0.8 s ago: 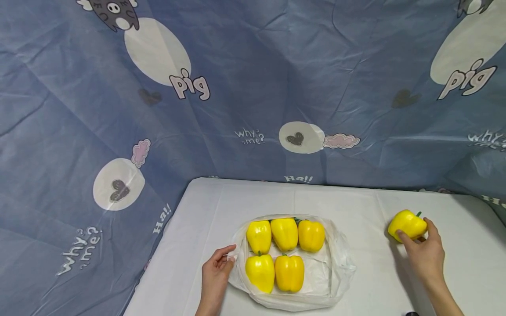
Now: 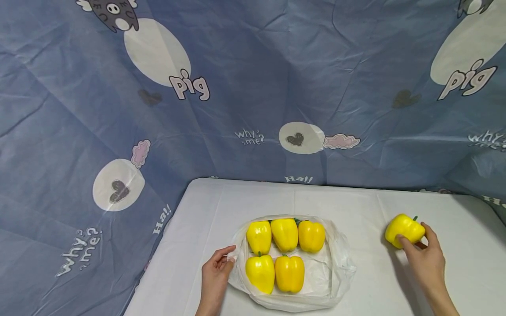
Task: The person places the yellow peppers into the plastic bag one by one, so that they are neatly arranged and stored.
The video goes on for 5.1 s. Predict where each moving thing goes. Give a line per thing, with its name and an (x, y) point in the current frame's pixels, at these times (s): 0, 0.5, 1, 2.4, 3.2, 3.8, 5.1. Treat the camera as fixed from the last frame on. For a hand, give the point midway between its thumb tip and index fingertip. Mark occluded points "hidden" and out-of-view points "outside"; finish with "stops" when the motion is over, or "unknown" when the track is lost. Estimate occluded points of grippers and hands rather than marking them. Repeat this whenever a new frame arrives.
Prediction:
yellow bell pepper: (404, 231) (400, 237) (394, 239) (375, 245) (370, 250) (363, 252) (343, 258)
right hand: (409, 228) (406, 233) (401, 236) (378, 240) (372, 245) (364, 246) (339, 253)

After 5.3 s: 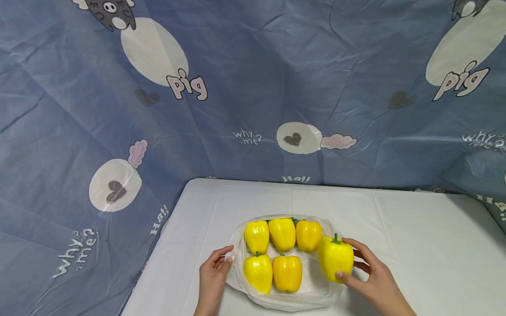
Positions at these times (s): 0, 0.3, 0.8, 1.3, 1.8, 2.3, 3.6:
yellow bell pepper: (336, 259) (328, 263) (322, 267) (318, 271) (316, 270) (316, 271) hidden
right hand: (331, 254) (324, 259) (316, 262) (312, 266) stops

